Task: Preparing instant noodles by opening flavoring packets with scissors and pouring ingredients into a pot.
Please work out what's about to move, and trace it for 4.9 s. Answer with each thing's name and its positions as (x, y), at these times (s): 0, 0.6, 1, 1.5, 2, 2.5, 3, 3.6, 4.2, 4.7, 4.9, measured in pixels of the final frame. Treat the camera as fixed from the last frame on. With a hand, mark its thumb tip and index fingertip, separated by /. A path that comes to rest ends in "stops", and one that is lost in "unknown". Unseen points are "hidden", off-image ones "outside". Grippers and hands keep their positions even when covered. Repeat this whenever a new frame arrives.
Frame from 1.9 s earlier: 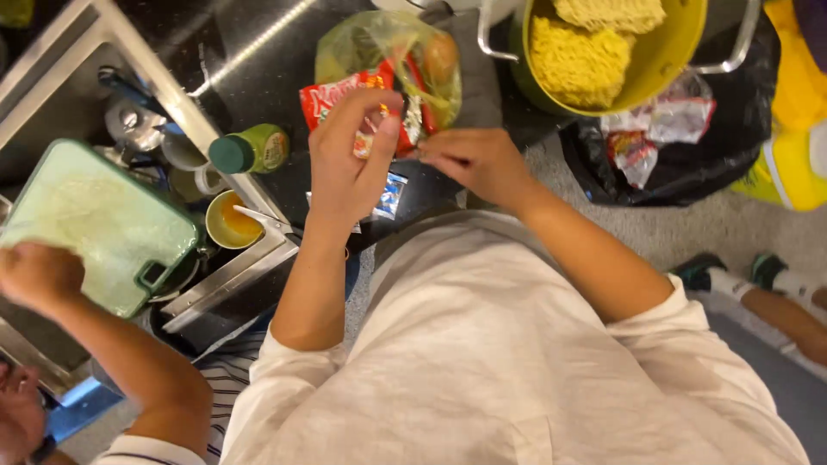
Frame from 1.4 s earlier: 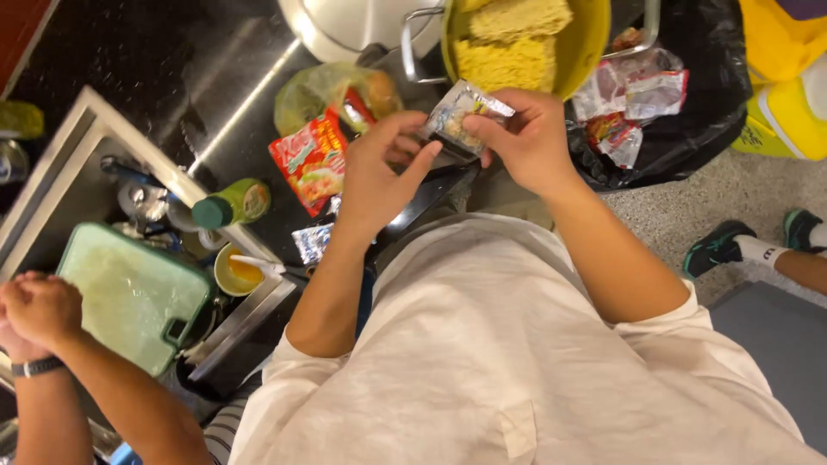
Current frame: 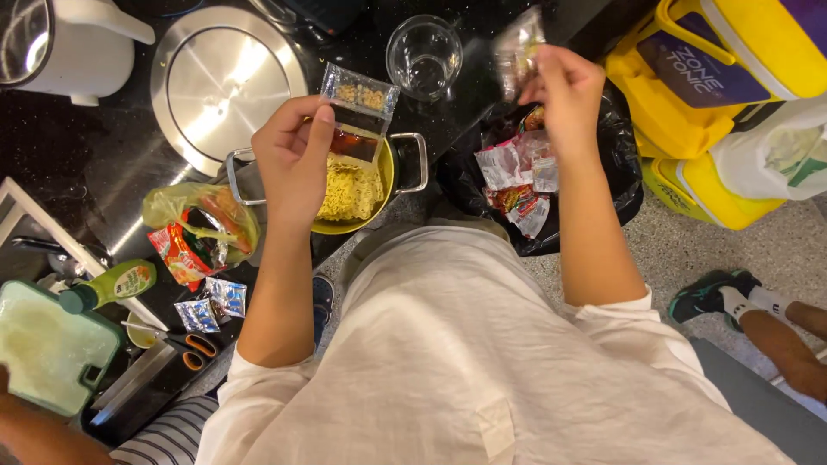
silver foil seasoning packet: (519, 52) (397, 136) (284, 277) (278, 340) (295, 356) (575, 335) (493, 235) (415, 261) (265, 332) (334, 297) (350, 321)
clear sachet of dark sauce and garnish: (355, 114) (257, 271) (285, 254) stops
black and orange scissors: (178, 341) (178, 341) (178, 341) (178, 341) (178, 341) (178, 341) (178, 341) (178, 341) (225, 329) (160, 390) (253, 321)
left hand: (327, 112)/(332, 105) (225, 285)/(227, 280) (251, 269)/(237, 254) (269, 347)/(272, 343) (272, 362)/(278, 351) (243, 334)/(271, 310) (327, 292)/(346, 277) (253, 356)/(239, 352) (202, 377)/(165, 384) outside/(104, 427) (171, 395)/(211, 373)
right hand: (556, 49)/(538, 57) (420, 126)/(410, 118) (288, 290)/(284, 240) (289, 332)/(298, 318) (311, 345)/(322, 346) (494, 285)/(500, 291) (507, 268)/(504, 255) (389, 266)/(414, 269) (262, 335)/(285, 337) (337, 294)/(351, 300) (360, 325)/(367, 326)

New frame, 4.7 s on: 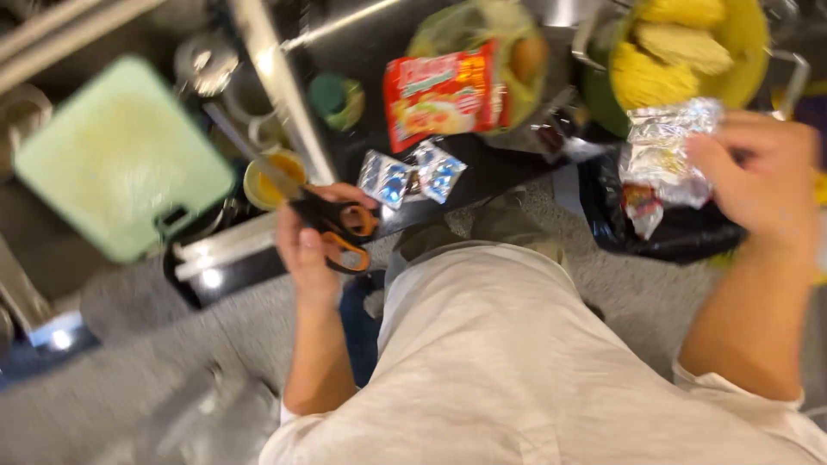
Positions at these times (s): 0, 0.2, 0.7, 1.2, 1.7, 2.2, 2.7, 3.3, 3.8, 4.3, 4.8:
silver foil seasoning packet: (669, 151) (663, 192) outside outside outside outside outside outside outside outside outside
black and orange scissors: (308, 207) (500, 163) outside outside outside outside outside (799, 194) (796, 189) stops
left hand: (318, 227)/(329, 193) (516, 166)/(545, 168) outside outside outside outside outside outside outside outside outside
right hand: (695, 144)/(704, 160) (687, 196)/(682, 205) outside outside outside outside outside (819, 206)/(823, 187) (818, 196)/(820, 182) outside outside/(820, 188)

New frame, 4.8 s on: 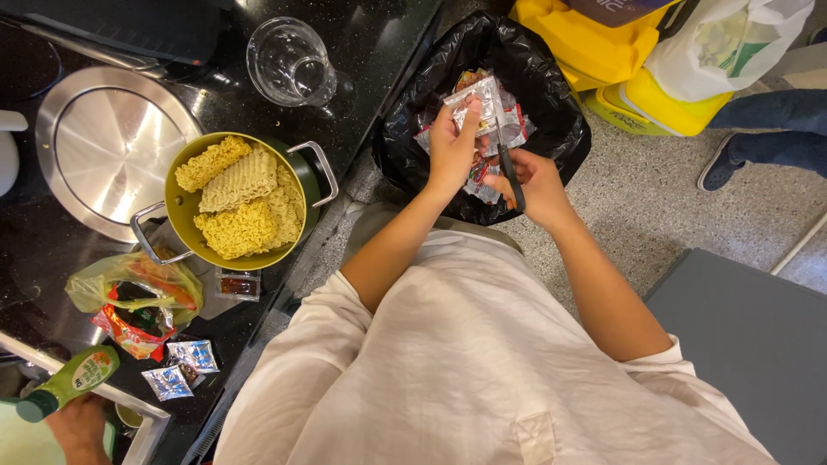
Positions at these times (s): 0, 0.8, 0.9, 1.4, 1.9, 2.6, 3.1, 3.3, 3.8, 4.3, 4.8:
silver foil seasoning packet: (474, 107) (474, 114) (476, 117) (480, 130) (495, 144) (431, 107) (193, 49) (211, 36) stops
black and orange scissors: (504, 152) (500, 146) (502, 145) (505, 161) (515, 175) (520, 120) (325, 23) (228, 1) outside outside outside
left hand: (476, 104)/(479, 101) (479, 109)/(482, 107) (481, 112)/(485, 109) (489, 121)/(493, 121) (507, 130)/(508, 139) (435, 122)/(441, 102) (187, 72)/(182, 47) (198, 60)/(203, 41) (202, 61)/(199, 56) (191, 55)/(188, 50) (186, 48)/(186, 44)
right hand: (486, 182)/(495, 168) (481, 174)/(488, 161) (483, 172)/(488, 159) (488, 187)/(491, 171) (492, 192)/(497, 185) (491, 149)/(499, 131) (304, 73)/(308, 30) (211, 52)/outside (217, 46)/(216, 3) (213, 47)/(208, 6) (214, 42)/(207, 3)

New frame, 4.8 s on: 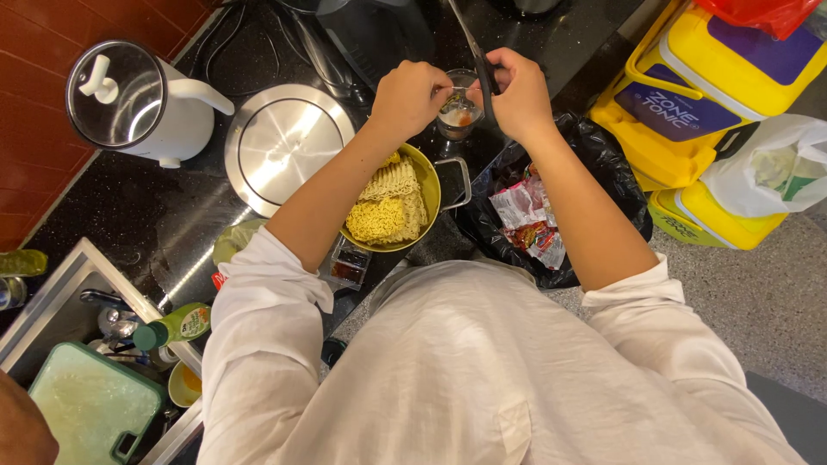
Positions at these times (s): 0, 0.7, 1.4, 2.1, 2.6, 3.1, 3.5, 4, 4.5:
silver foil seasoning packet: (459, 93) (460, 90) (435, 82) (570, 196) (602, 217) hidden hidden hidden hidden
black and orange scissors: (482, 65) (482, 64) (532, 78) (695, 225) (697, 258) (611, 205) (408, 286) (293, 340) (280, 353)
blue and silver seasoning packet: (232, 364) (232, 364) (232, 364) (232, 364) (232, 364) (232, 364) (232, 364) (198, 383) (257, 374)
left hand: (450, 92)/(448, 91) (451, 98)/(452, 95) (427, 92)/(418, 89) (566, 206)/(563, 209) (571, 239)/(569, 247) (529, 290)/(521, 289) (291, 381)/(280, 379) (204, 408)/(192, 402) (215, 411)/(228, 400)
right hand: (470, 94)/(479, 71) (469, 94)/(479, 68) (499, 96)/(519, 73) (654, 228)/(673, 220) (662, 261)/(680, 252) (574, 230)/(596, 199) (388, 316)/(403, 285) (284, 372)/(296, 342) (274, 384)/(283, 350)

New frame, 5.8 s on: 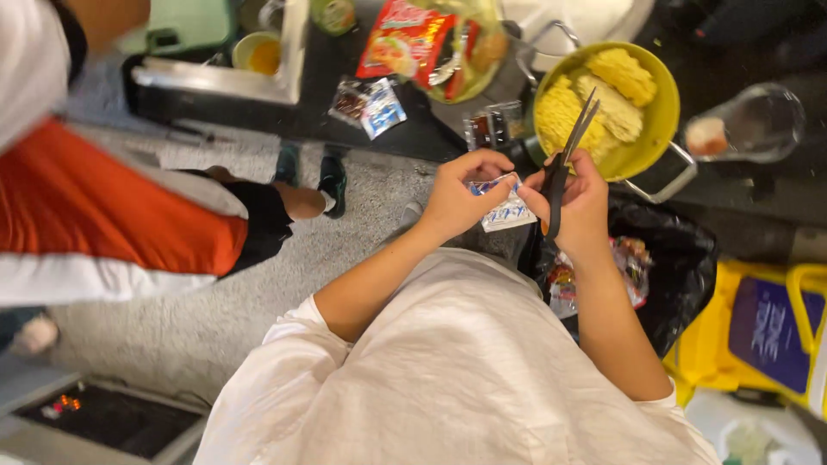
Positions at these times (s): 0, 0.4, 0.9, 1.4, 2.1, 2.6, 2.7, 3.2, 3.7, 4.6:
black and orange scissors: (561, 165) (458, 181) (318, 320) outside outside outside outside outside outside outside
blue and silver seasoning packet: (504, 203) (436, 225) (327, 345) outside outside outside outside outside outside (701, 463)
left hand: (511, 182)/(509, 171) (422, 219)/(417, 212) (286, 371)/(287, 365) outside outside outside outside outside outside outside
right hand: (522, 191)/(550, 162) (435, 217)/(446, 184) (318, 356)/(315, 325) outside outside outside outside outside outside outside

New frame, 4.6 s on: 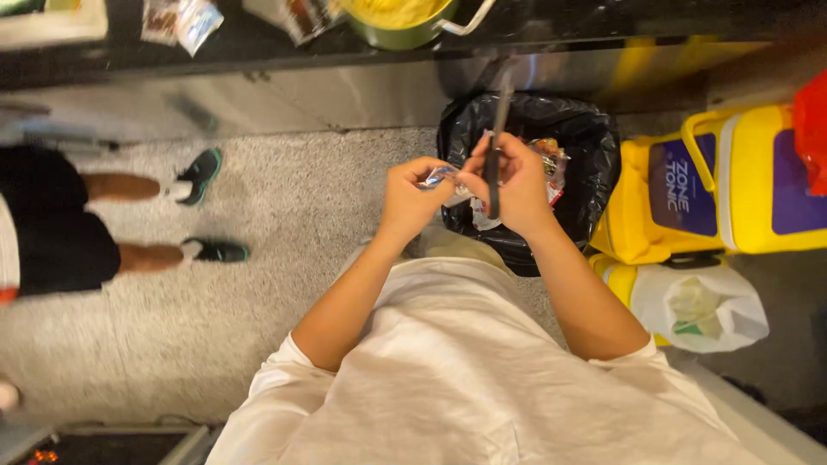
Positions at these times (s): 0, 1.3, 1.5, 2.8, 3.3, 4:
black and orange scissors: (494, 152) (659, 163) (676, 174) (682, 156) (666, 159) (739, 12)
blue and silver seasoning packet: (445, 182) (674, 100) (679, 122) (667, 120) (642, 138) outside
left hand: (454, 179)/(452, 178) (679, 118)/(683, 98) (684, 136)/(687, 118) (679, 119)/(676, 121) (650, 139)/(645, 142) outside
right hand: (459, 181)/(475, 157) (631, 167)/(635, 173) (647, 179)/(651, 186) (660, 173)/(660, 171) (644, 167)/(642, 173) (701, 22)/(712, 14)

